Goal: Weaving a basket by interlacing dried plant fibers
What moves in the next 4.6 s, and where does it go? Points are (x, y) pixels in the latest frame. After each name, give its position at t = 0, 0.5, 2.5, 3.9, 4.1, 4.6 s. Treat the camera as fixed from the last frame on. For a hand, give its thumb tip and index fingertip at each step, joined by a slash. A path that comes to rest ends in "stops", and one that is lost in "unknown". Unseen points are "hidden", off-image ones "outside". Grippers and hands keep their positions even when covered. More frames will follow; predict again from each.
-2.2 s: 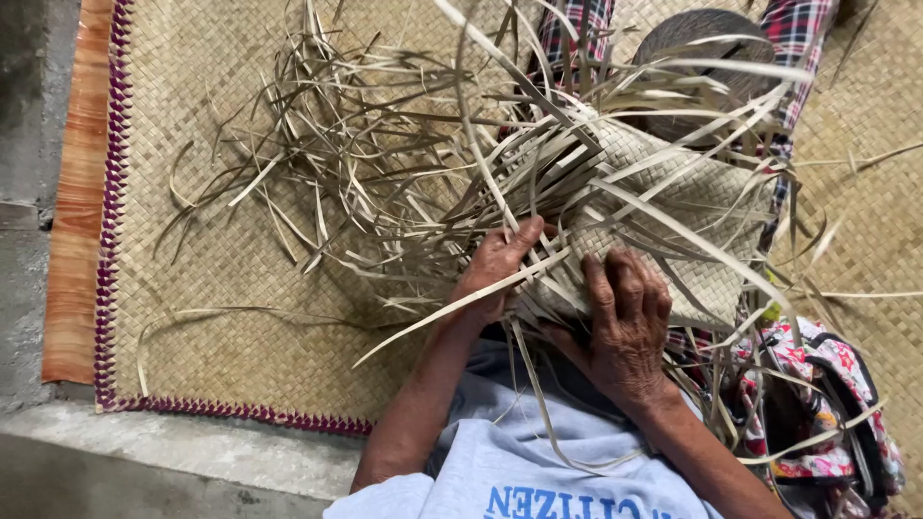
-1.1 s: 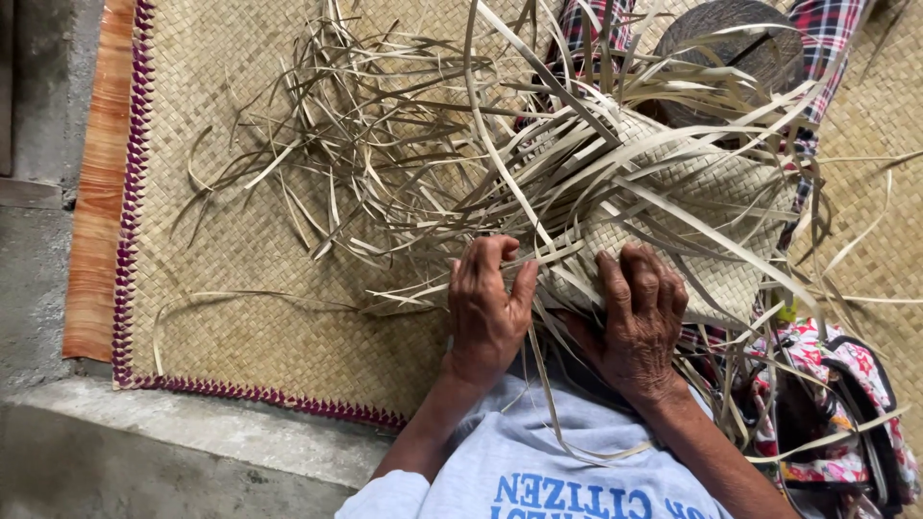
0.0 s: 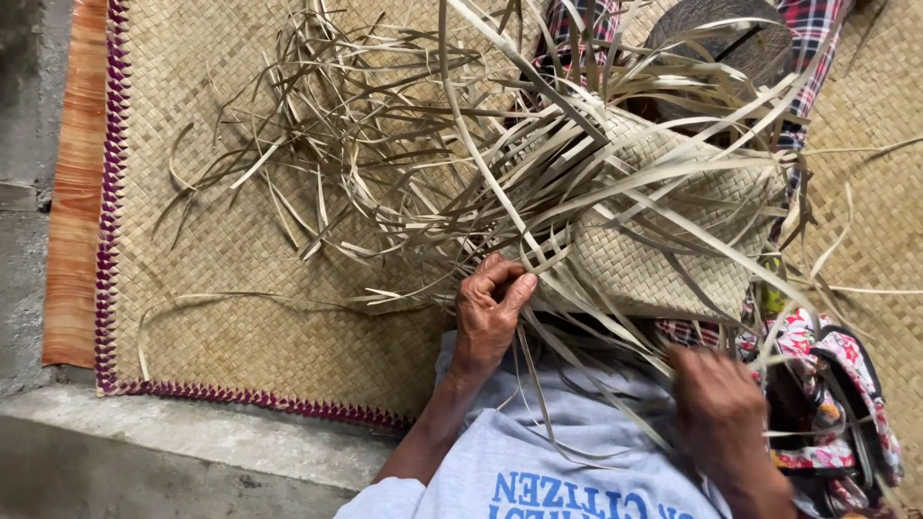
partly woven palm-leaf basket: (663, 216) (656, 210) (643, 215) (605, 208) (620, 211) (628, 208)
right hand: (678, 378)/(676, 350) (773, 497)/(730, 439) (739, 424)/(720, 376) (488, 244)/(471, 211) (505, 226)/(505, 222) (514, 235)/(527, 242)

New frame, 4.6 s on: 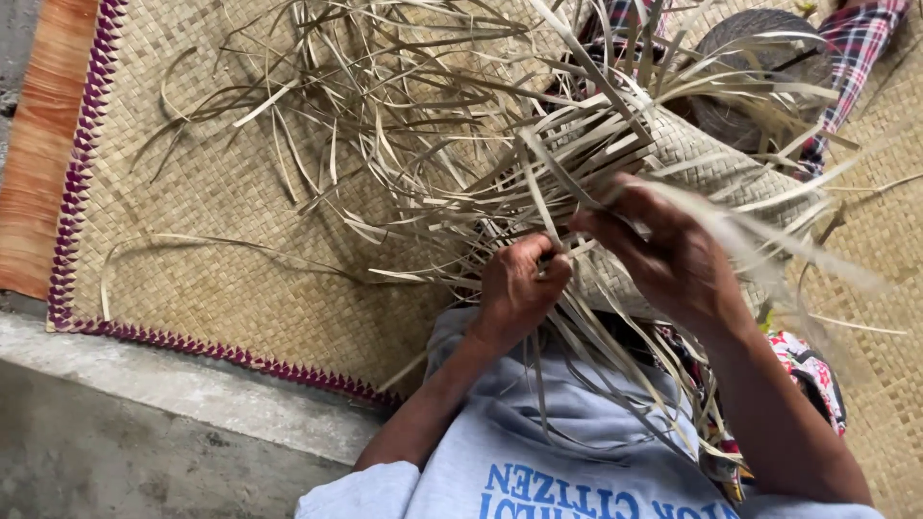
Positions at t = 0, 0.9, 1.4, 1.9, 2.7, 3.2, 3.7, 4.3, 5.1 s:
left hand: (563, 262)/(559, 267) (566, 256)/(563, 262) (569, 254)/(572, 259) (572, 258)/(570, 259) (573, 270)/(570, 272) (566, 263)/(563, 282) (575, 257)/(569, 261) (574, 258)/(578, 260) (573, 253)/(560, 225)
right hand: (575, 224)/(588, 233) (688, 281)/(692, 281) (598, 308)/(604, 315) (584, 232)/(583, 251) (603, 219)/(595, 219) (623, 305)/(621, 293) (615, 283)/(648, 286) (609, 305)/(613, 292) (654, 297)/(638, 264)

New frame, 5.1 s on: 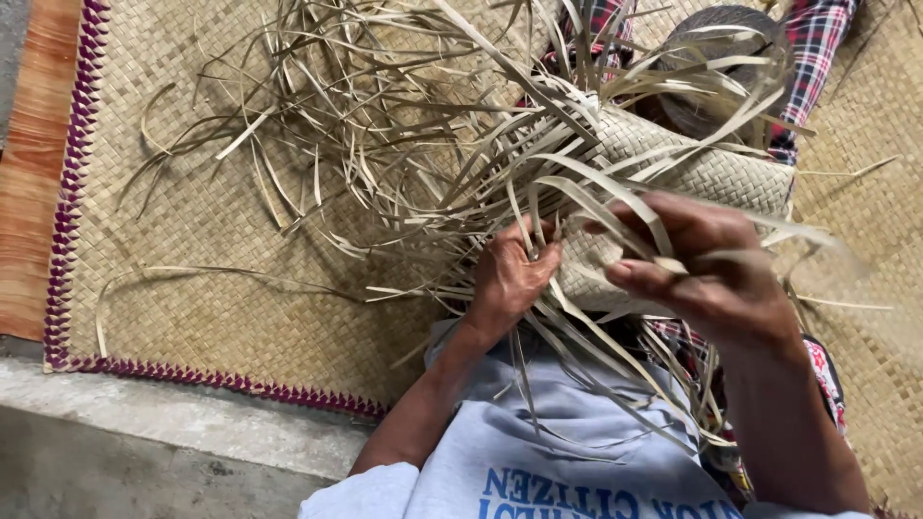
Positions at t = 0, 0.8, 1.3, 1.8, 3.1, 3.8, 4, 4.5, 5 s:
partly woven palm-leaf basket: (660, 212) (669, 222) (669, 224) (669, 234) (652, 228) (657, 233) (664, 236) stops
left hand: (556, 249)/(540, 222) (556, 241)/(558, 241) (555, 246)/(543, 249) (574, 256)/(549, 244) (579, 265)/(540, 241) (589, 263)/(554, 232) (596, 269)/(561, 256) (587, 266)/(563, 257) (570, 244)/(557, 239)
right hand: (619, 275)/(602, 246) (599, 282)/(592, 285) unknown

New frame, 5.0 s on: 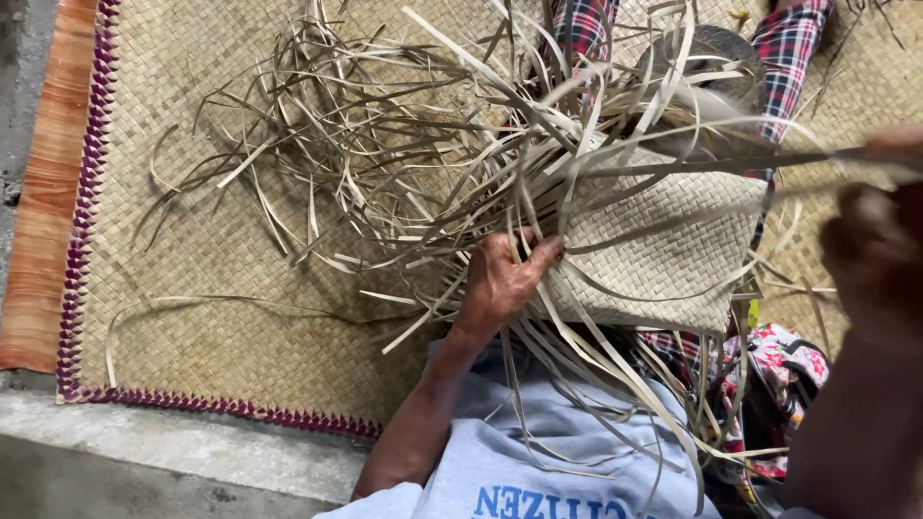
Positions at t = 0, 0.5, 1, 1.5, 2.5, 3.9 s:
left hand: (557, 248)/(547, 245) (556, 243)/(553, 258) (551, 239)/(550, 255) (551, 250)/(554, 248) (251, 331)/(253, 317) (487, 282)/(482, 280)
right hand: outside/(902, 173) (635, 283)/(671, 264) (550, 268)/(551, 253) (473, 394)/(431, 355) (541, 309)/(570, 239) (538, 302)/(546, 240)

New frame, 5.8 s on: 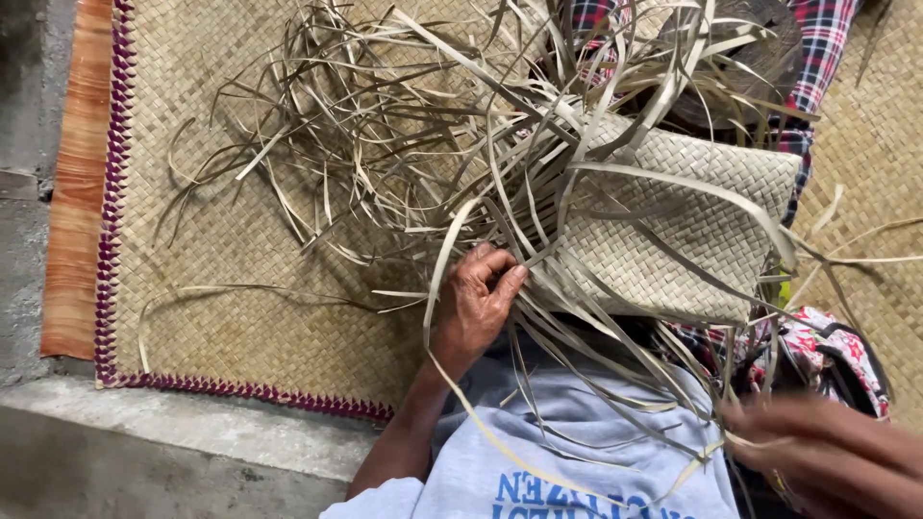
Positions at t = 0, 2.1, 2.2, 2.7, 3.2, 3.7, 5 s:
left hand: (522, 272)/(513, 278) (528, 260)/(531, 277) (530, 263)/(531, 276) (530, 258)/(533, 273) (550, 265)/(538, 270) (543, 262)/(542, 269) (538, 252)/(546, 254)
right hand: (768, 481)/(731, 458) (833, 457)/(819, 427) (734, 430)/(720, 400) (560, 301)/(560, 279) (516, 230)/(516, 243) (547, 237)/(557, 227) (642, 280)/(648, 306)

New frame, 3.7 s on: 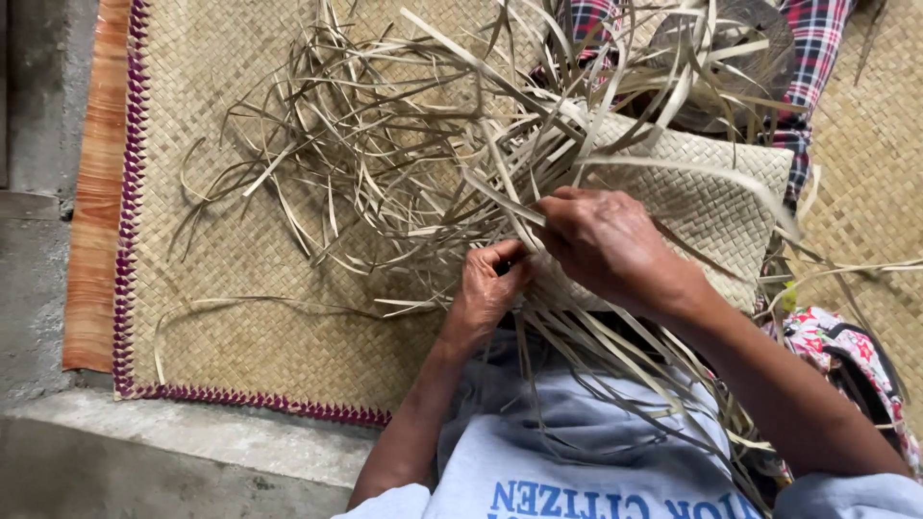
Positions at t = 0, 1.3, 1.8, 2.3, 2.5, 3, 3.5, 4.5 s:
left hand: (546, 266)/(546, 274) (541, 256)/(550, 258) (541, 251)/(543, 263) (557, 260)/(548, 273) (550, 262)/(554, 271) (551, 259)/(556, 254) (540, 246)/(546, 261) (550, 254)/(552, 255)
right hand: (549, 241)/(559, 231) (640, 280)/(647, 306) (577, 304)/(567, 269) (538, 243)/(551, 257) (536, 254)/(520, 241) (541, 232)/(560, 230) (583, 282)/(604, 297) (582, 280)/(597, 289)

